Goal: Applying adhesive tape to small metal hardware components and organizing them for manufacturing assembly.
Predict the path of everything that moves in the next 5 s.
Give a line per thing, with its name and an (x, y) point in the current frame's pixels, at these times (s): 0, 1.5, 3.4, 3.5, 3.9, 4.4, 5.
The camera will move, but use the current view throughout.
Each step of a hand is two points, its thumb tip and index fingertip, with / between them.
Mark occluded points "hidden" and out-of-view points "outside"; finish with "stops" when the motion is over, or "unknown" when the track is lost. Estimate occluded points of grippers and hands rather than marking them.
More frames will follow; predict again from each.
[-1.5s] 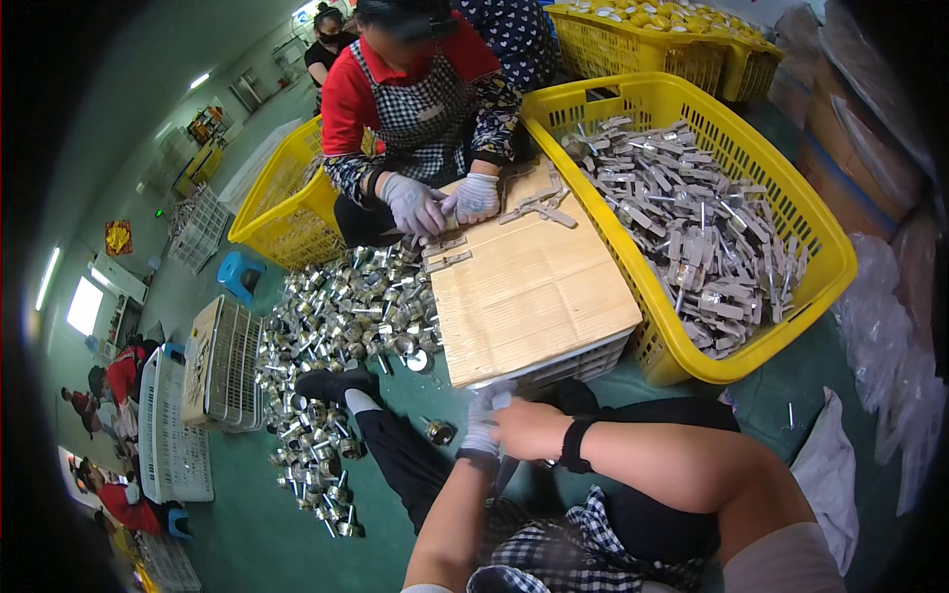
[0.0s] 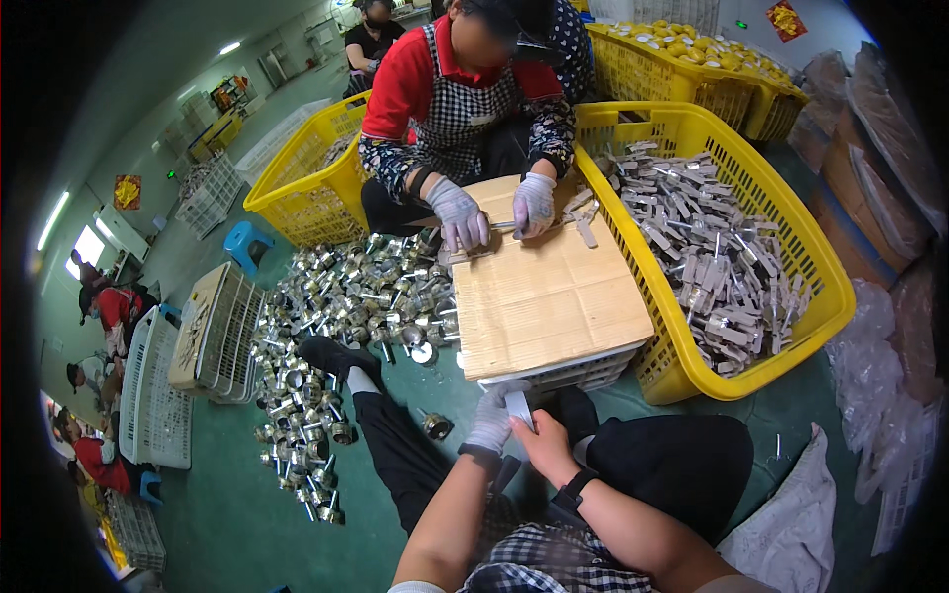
roll of silver-grey tape: (517, 414) (518, 417) (521, 423) (522, 423) (522, 425) (525, 431) (531, 446)
left hand: (519, 399)/(525, 386) (526, 408)/(528, 390) (519, 397)/(529, 392) (519, 397)/(529, 392) (521, 400)/(529, 395) (526, 406)/(534, 401) (538, 435)/(541, 414)
right hand: (513, 422)/(524, 429) (516, 424)/(521, 435) (516, 441)/(518, 444) (516, 440)/(518, 444) (516, 441)/(518, 445) (522, 440)/(523, 450) (526, 451)/(526, 466)

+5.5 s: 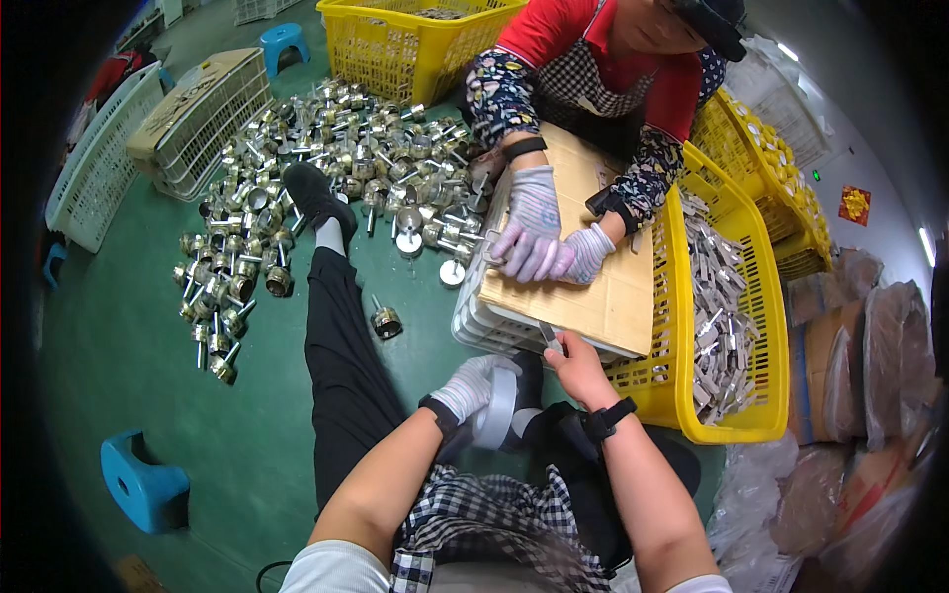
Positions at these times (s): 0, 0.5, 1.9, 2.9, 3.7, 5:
roll of silver-grey tape: (497, 406) (508, 390) (479, 381) (500, 218) (531, 237) (526, 233)
small dark cutting blade: (550, 337) (524, 319) (589, 249) (303, 318) (294, 319) hidden
left hand: (512, 386)/(517, 375) (519, 370)/(524, 355) (504, 348)/(508, 333) (528, 192)/(521, 168) (553, 217)/(551, 191) (542, 213)/(544, 191)
right hand: (550, 347)/(559, 346) (544, 337)/(545, 333) (576, 271)/(587, 269) (321, 317)/(312, 281) (309, 332)/(318, 304) (321, 354)/(344, 321)

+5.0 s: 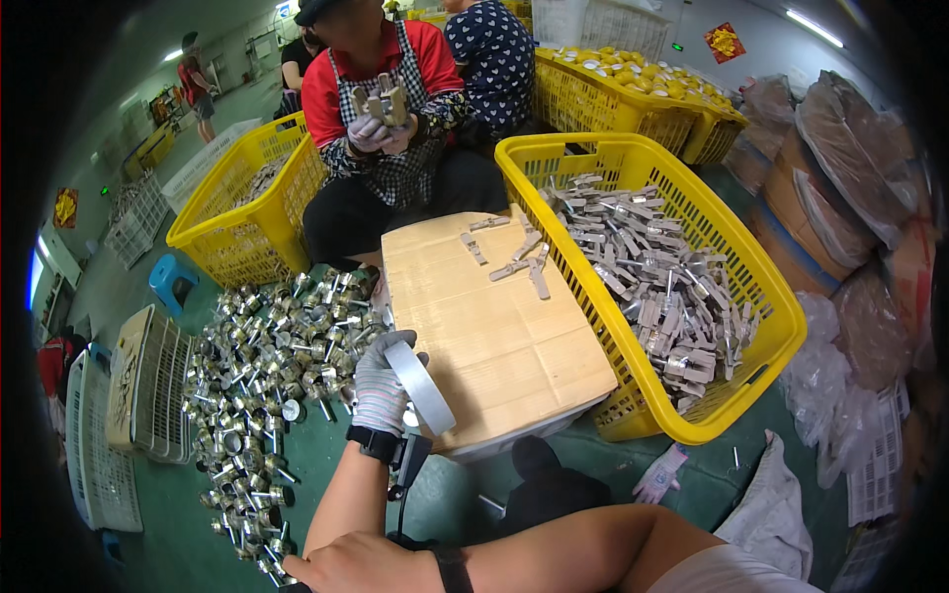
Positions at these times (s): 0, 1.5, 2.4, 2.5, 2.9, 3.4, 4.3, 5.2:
roll of silver-grey tape: (420, 387) (432, 383) (436, 381) (439, 379) (439, 359) (460, 367) (473, 460) (481, 484)
small dark cutting blade: hidden (309, 571) (314, 554) (317, 552) (395, 468) (480, 371) (492, 471) hidden
left hand: (421, 359)/(410, 337) (429, 350)/(420, 333) (443, 351)/(429, 330) (443, 351)/(431, 330) (431, 332)/(435, 317) (463, 335)/(461, 320) (480, 426)/(484, 412) (472, 451)/(484, 444)
right hand: outside/(317, 578) (336, 580)/(322, 554) (323, 565)/(326, 546) (324, 563)/(330, 546) (418, 385)/(422, 399) (452, 389)/(459, 377) (474, 481)/(464, 480) (470, 492)/(488, 499)

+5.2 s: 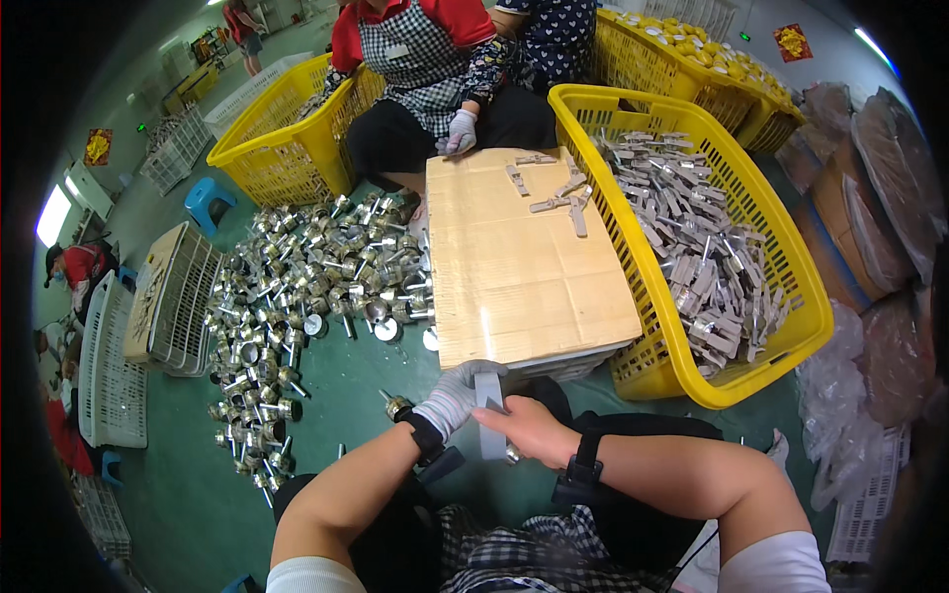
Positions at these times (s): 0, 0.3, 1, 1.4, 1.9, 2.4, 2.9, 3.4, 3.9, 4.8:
roll of silver-grey tape: (489, 411) (490, 412) (483, 407) (479, 426) (479, 422) (483, 421) (484, 418) (488, 418) (491, 406) (504, 392)
left hand: (487, 377)/(500, 372) (497, 389)/(502, 376) (495, 389)/(499, 379) (491, 397)/(499, 384) (491, 398)/(498, 383) (496, 401)/(503, 383) (495, 400)/(504, 387) (498, 402)/(505, 390) (488, 391)/(501, 383) (500, 402)/(517, 378)
right hand: (477, 414)/(493, 427) (474, 430)/(485, 430) (458, 492)/(482, 473) (397, 508)/(407, 498) (382, 494)/(388, 483) (389, 502)/(396, 480) (393, 503)/(401, 475) (404, 516)/(413, 493) (400, 516)/(415, 486) (410, 508)/(401, 464)

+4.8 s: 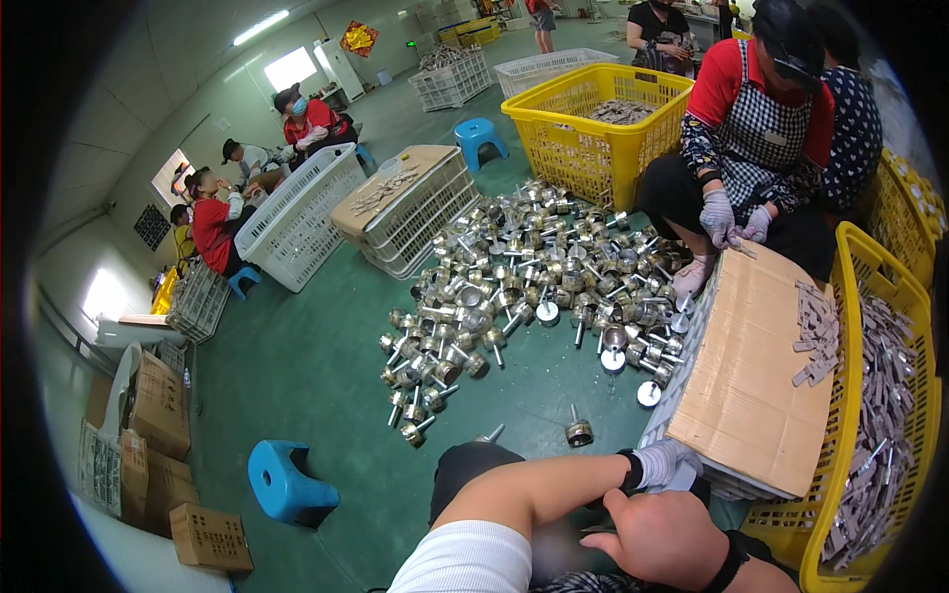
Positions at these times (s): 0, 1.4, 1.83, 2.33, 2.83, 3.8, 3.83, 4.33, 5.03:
roll of silver-grey tape: (679, 477) (684, 473) (686, 475) (667, 483) (656, 487) (649, 490) (649, 490) (653, 490) (676, 481)
small dark cutting blade: (598, 529) (605, 530) (607, 530) (591, 529) (575, 528) (573, 528) (573, 528) (576, 531) hidden
right hand: (600, 545)/(621, 506) (604, 541)/(625, 510) (609, 541)/(632, 509) (593, 544)/(620, 516) (590, 541)/(604, 523) (600, 534)/(604, 530) (599, 534)/(603, 530) (590, 548)/(602, 529) (602, 548)/(618, 519)

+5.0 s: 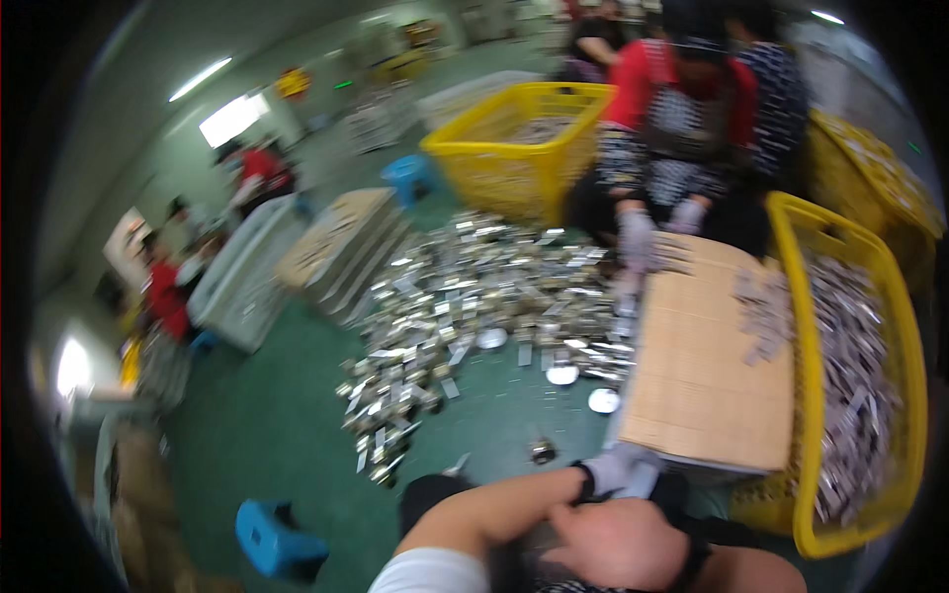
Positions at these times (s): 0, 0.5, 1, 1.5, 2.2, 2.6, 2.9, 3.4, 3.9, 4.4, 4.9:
left hand: (641, 474)/(657, 469) (662, 458)/(663, 454) (647, 479)/(663, 463) (650, 470)/(663, 460) (646, 478)/(663, 463) (650, 473)/(662, 460) (646, 477)/(662, 464) (649, 478)/(661, 464) (650, 449)/(648, 438) (628, 452)/(626, 439) (620, 462)/(620, 448)

